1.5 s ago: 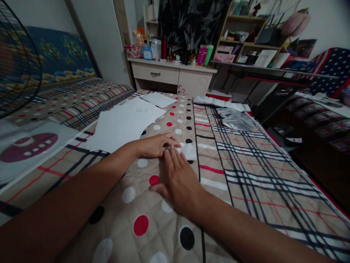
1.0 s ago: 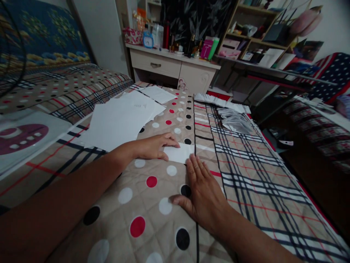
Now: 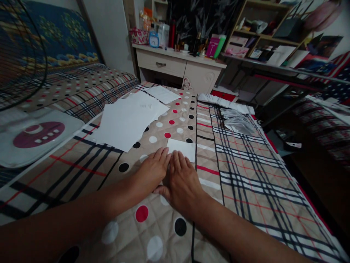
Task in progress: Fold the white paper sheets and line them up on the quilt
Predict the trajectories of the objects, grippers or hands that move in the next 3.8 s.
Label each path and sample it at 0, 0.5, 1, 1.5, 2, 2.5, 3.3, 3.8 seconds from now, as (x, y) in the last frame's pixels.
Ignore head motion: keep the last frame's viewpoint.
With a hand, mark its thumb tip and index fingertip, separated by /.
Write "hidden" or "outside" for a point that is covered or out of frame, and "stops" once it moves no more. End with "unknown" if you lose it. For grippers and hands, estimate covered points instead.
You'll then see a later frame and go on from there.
small folded white paper: (181, 150) (179, 150) (179, 148) (180, 151) (183, 151) (184, 149) (184, 131) (181, 133)
left hand: (162, 169)/(170, 156) (172, 159)/(168, 158) (174, 159)/(171, 155) (167, 157)/(167, 153) (163, 155)/(162, 153) (176, 154)/(173, 150) (183, 142)/(179, 149) (179, 143)/(173, 150)
right hand: (154, 186)/(169, 159) (182, 159)/(186, 162) (180, 159)/(185, 155) (189, 161)/(191, 162) (196, 163)/(198, 163) (195, 162)/(199, 165) (184, 143)/(186, 148) (205, 137)/(205, 145)

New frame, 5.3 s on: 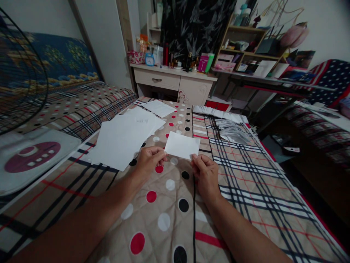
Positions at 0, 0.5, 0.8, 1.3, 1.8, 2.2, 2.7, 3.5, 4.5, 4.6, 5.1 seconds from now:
small folded white paper: (182, 146) (178, 157) (178, 157) (177, 155) (178, 157) (182, 151) (181, 156) (179, 155) (181, 155) stops
left hand: (166, 153)/(166, 159) (168, 152)/(161, 160) (172, 156)/(168, 146) (170, 153)/(166, 140) (171, 154)/(166, 139) (177, 167)/(189, 162) (175, 172)/(180, 173) (177, 175)/(183, 176) (179, 171)/(176, 171) (178, 170)/(175, 170) (176, 163)/(169, 167)
right hand: (193, 155)/(194, 167) (189, 157)/(192, 167) (187, 157)/(190, 163) (196, 152)/(194, 163) (186, 159)/(187, 159) (190, 158)/(190, 161) (195, 159)/(198, 146) (188, 167)/(190, 164) stops

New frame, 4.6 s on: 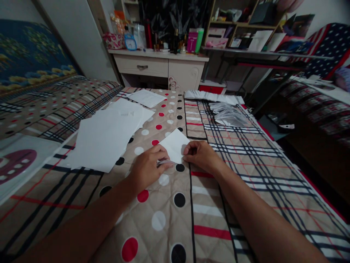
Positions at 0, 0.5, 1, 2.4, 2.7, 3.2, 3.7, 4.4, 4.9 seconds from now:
left hand: (172, 163)/(168, 163) (169, 156)/(162, 161) (168, 152)/(164, 157) (170, 151)/(164, 153) (168, 150)/(161, 148) (172, 153)/(170, 154) (179, 159)/(172, 152) (166, 157)/(170, 154) (153, 157)/(160, 155)
right hand: (186, 158)/(185, 156) (185, 158)/(185, 156) (185, 159)/(185, 156) (185, 158)/(184, 156) (185, 158)/(184, 156) (185, 158)/(184, 156) (185, 158)/(184, 156) (179, 159)/(185, 155) (185, 159)/(188, 156)

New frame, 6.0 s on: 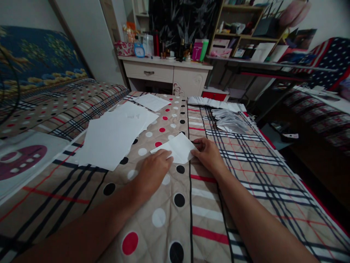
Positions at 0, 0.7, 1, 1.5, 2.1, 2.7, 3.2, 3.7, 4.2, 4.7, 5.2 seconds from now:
small folded white paper: (178, 149) (174, 146) (175, 143) (174, 151) (171, 148) (171, 147) stops
left hand: (165, 161)/(172, 160) (163, 154)/(174, 153) (158, 149)/(173, 146) (158, 165)/(172, 159) (155, 168)/(169, 164) (168, 163)/(169, 161) (169, 160)/(174, 155) (168, 160)/(174, 153) (159, 162)/(174, 154) (171, 160)/(174, 161) (172, 159)/(173, 160)
right hand: (194, 152)/(194, 144) (190, 146)/(190, 144) (192, 148)/(187, 135) (185, 167)/(177, 166) (177, 153)/(180, 154) (177, 152)/(181, 153) (178, 151)/(181, 152) stops

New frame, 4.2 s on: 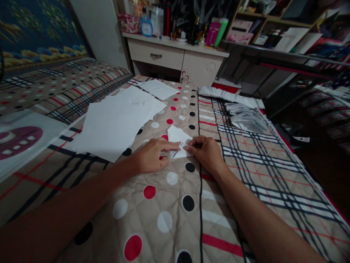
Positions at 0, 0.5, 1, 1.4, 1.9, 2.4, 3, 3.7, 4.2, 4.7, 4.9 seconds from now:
small folded white paper: (179, 141) (179, 140) (179, 139) (179, 139) (185, 142) (183, 141) (179, 135) (174, 139) (170, 134) (174, 134) (175, 134)
left hand: (166, 157)/(183, 150) (180, 156)/(182, 157) (180, 155)/(182, 156) (180, 156)/(184, 153) (179, 156)/(185, 148) (177, 155)/(172, 132) (184, 147)/(177, 145) (177, 137)/(172, 130) (172, 134)/(165, 124) (163, 126)/(160, 141) (153, 119)/(150, 137)
right hand: (186, 147)/(189, 148) (185, 147)/(189, 147) (186, 144)/(188, 147) (185, 148)/(188, 145) (196, 154)/(201, 142) (194, 146)/(200, 144) (187, 139)/(187, 141) (176, 146)/(178, 154) (168, 154)/(178, 164) (171, 154)/(179, 165) (174, 152)/(182, 165)

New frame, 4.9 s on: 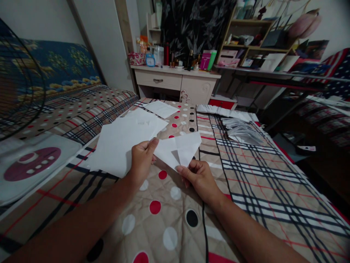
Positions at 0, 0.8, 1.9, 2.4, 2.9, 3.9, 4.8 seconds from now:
small folded white paper: (177, 150) (178, 156) (182, 159) (183, 163) (184, 163) (186, 163) (183, 167)
left hand: (157, 138)/(155, 153) (185, 163)/(181, 149) unknown
right hand: (176, 167)/(184, 179) (185, 157)/(185, 167) (188, 156)/(192, 164) (191, 162)/(196, 148) (190, 161)/(192, 151) (190, 159)/(192, 151) (190, 160)/(186, 159)

